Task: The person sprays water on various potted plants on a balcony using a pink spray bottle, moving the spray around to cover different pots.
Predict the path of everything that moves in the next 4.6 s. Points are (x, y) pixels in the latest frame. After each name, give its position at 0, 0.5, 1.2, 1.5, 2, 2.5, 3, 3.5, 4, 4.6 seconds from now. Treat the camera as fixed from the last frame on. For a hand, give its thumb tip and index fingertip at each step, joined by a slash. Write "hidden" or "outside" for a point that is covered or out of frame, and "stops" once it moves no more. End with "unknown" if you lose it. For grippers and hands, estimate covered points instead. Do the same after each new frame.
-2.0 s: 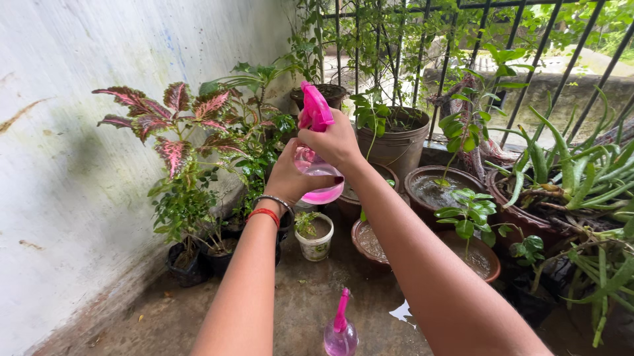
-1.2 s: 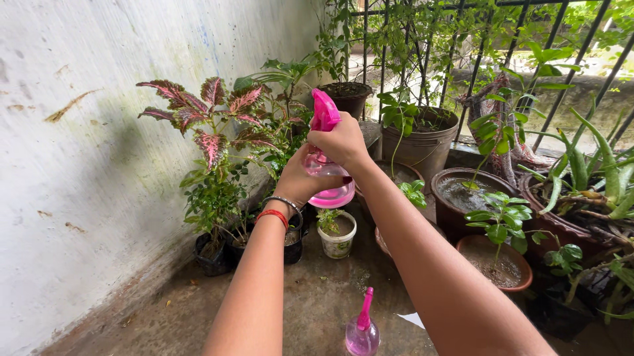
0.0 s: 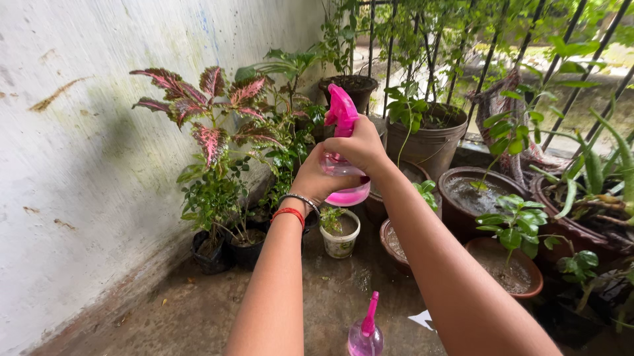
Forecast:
pink trigger spray bottle: (343, 154) (334, 171) (327, 172) (323, 173) (310, 176) (297, 176) (297, 178) (302, 179) stops
left hand: (359, 182)/(343, 148) (349, 195)/(337, 164) (341, 197)/(332, 165) (338, 197)/(328, 165) (327, 202)/(317, 168) (312, 201)/(305, 170) (312, 203)/(307, 174) (317, 203)/(308, 175) stops
right hand: (329, 145)/(329, 125) (320, 159)/(323, 145) (313, 159)/(315, 146) (310, 160)/(312, 148) (294, 164)/(298, 154) (281, 166)/(278, 152) (282, 169)/(281, 157) (286, 169)/(286, 159) stops

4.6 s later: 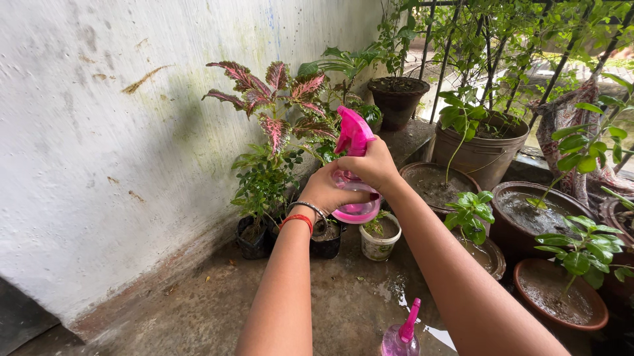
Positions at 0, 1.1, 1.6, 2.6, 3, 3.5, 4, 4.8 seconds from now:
pink trigger spray bottle: (354, 173) (379, 166) (384, 169) (392, 186) (396, 187) (387, 167) (373, 158) (350, 157)
left hand: (368, 199)/(359, 170) (393, 196)/(379, 160) (400, 198)/(383, 163) (409, 212)/(399, 178) (411, 215)/(400, 179) (404, 196)/(388, 161) (393, 188)/(374, 147) (371, 187)/(346, 145)
right hand: (342, 162)/(341, 151) (365, 153)/(366, 138) (371, 155)/(372, 143) (380, 171)/(386, 162) (384, 174)/(391, 167) (375, 155)/(379, 143) (360, 145)/(364, 132) (336, 146)/(336, 124)

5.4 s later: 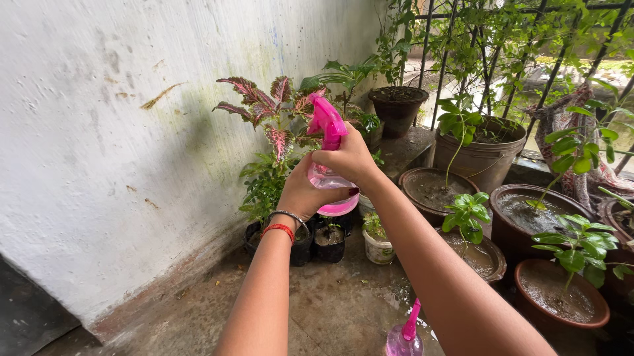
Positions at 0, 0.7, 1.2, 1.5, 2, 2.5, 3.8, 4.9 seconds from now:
pink trigger spray bottle: (331, 163) (339, 161) (357, 161) (362, 173) (357, 208) (352, 234) (350, 196) (347, 172)
left hand: (352, 190)/(332, 159) (357, 189)/(335, 152) (375, 190)/(354, 157) (376, 198)/(361, 168) (368, 228)/(362, 203) (363, 252)/(360, 237) (363, 219)/(351, 190) (360, 199)/(348, 167)
right hand: (318, 155)/(314, 132) (325, 150)/(326, 134) (343, 151)/(346, 137) (350, 161)/(352, 149) (346, 196)/(352, 190) (341, 222)/(347, 218) (338, 186)/(344, 173) (330, 164)/(335, 141)

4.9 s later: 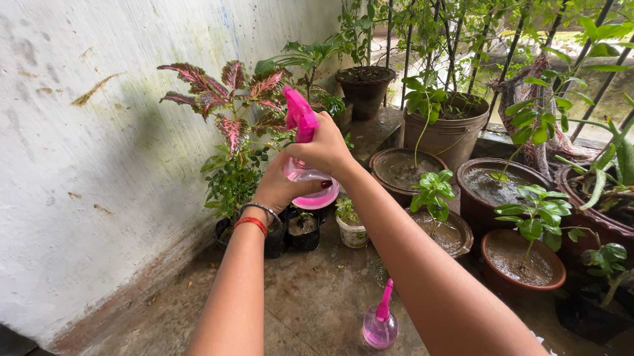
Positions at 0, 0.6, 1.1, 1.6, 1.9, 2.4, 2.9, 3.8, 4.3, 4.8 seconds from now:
pink trigger spray bottle: (307, 158) (322, 154) (341, 152) (347, 157) (347, 158) (371, 150) (399, 148) (406, 150) (426, 150) (446, 156)
left hand: (323, 185)/(310, 153) (338, 183)/(327, 146) (358, 185)/(338, 145) (363, 185)/(347, 151) (362, 186)/(347, 152) (385, 180)/(369, 144) (412, 178)/(396, 142) (419, 182)/(401, 147) (440, 178)/(425, 143) (462, 182)/(442, 152)
right hand: (288, 151)/(291, 127) (305, 145)/(309, 126) (324, 140)/(331, 115) (333, 144)/(337, 130) (334, 144)/(338, 129) (360, 136)/(366, 121) (389, 134)/(395, 119) (397, 136)/(404, 125) (415, 134)/(422, 125) (436, 140)/(446, 134)

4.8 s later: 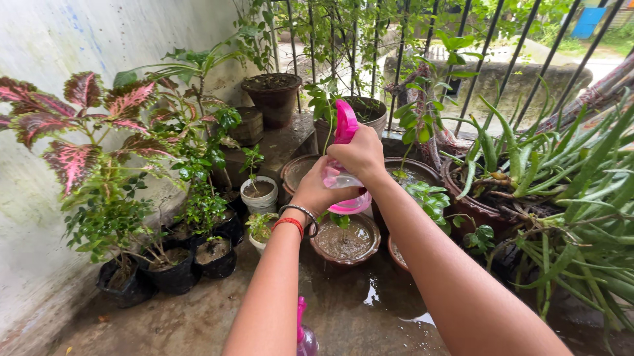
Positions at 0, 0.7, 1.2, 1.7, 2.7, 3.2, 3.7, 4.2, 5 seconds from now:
pink trigger spray bottle: (346, 165) (417, 163) (429, 135) (359, 63) (340, 4) (326, 2) outside (338, 30) (342, 121)
left hand: (360, 190)/(343, 160) (434, 190)/(411, 156) (440, 168)/(421, 133) (370, 91)/(359, 59) (353, 30)/outside (336, 30)/outside (339, 31)/outside (349, 56)/(337, 18) (348, 138)/(350, 126)
right hand: (334, 150)/(343, 143) (407, 146)/(417, 139) (420, 119)/(426, 110) (348, 50)/(357, 36) outside outside outside (325, 11)/(334, 10) (331, 108)/(333, 111)

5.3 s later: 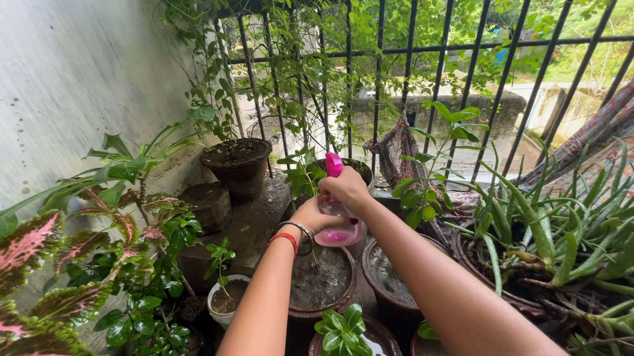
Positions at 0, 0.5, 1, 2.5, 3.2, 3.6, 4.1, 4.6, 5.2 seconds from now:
pink trigger spray bottle: (337, 202) (362, 187) (363, 116) (314, 56) (375, 41) (379, 19) (340, 40) (305, 103) (184, 201)
left hand: (346, 223)/(343, 204) (372, 210)/(359, 184) (380, 144)/(361, 109) (340, 92)/(308, 36) (396, 79)/(381, 24) (399, 63)/(371, 6) (365, 88)/(336, 19) (337, 149)/(299, 86) (225, 231)/(202, 179)
right hand: (323, 186)/(327, 190) (352, 170)/(357, 175) (352, 94)/(360, 93) (293, 32)/(302, 14) (360, 6)/(372, 2) outside (319, 3)/outside (285, 63)/(296, 52) (145, 169)/(161, 158)

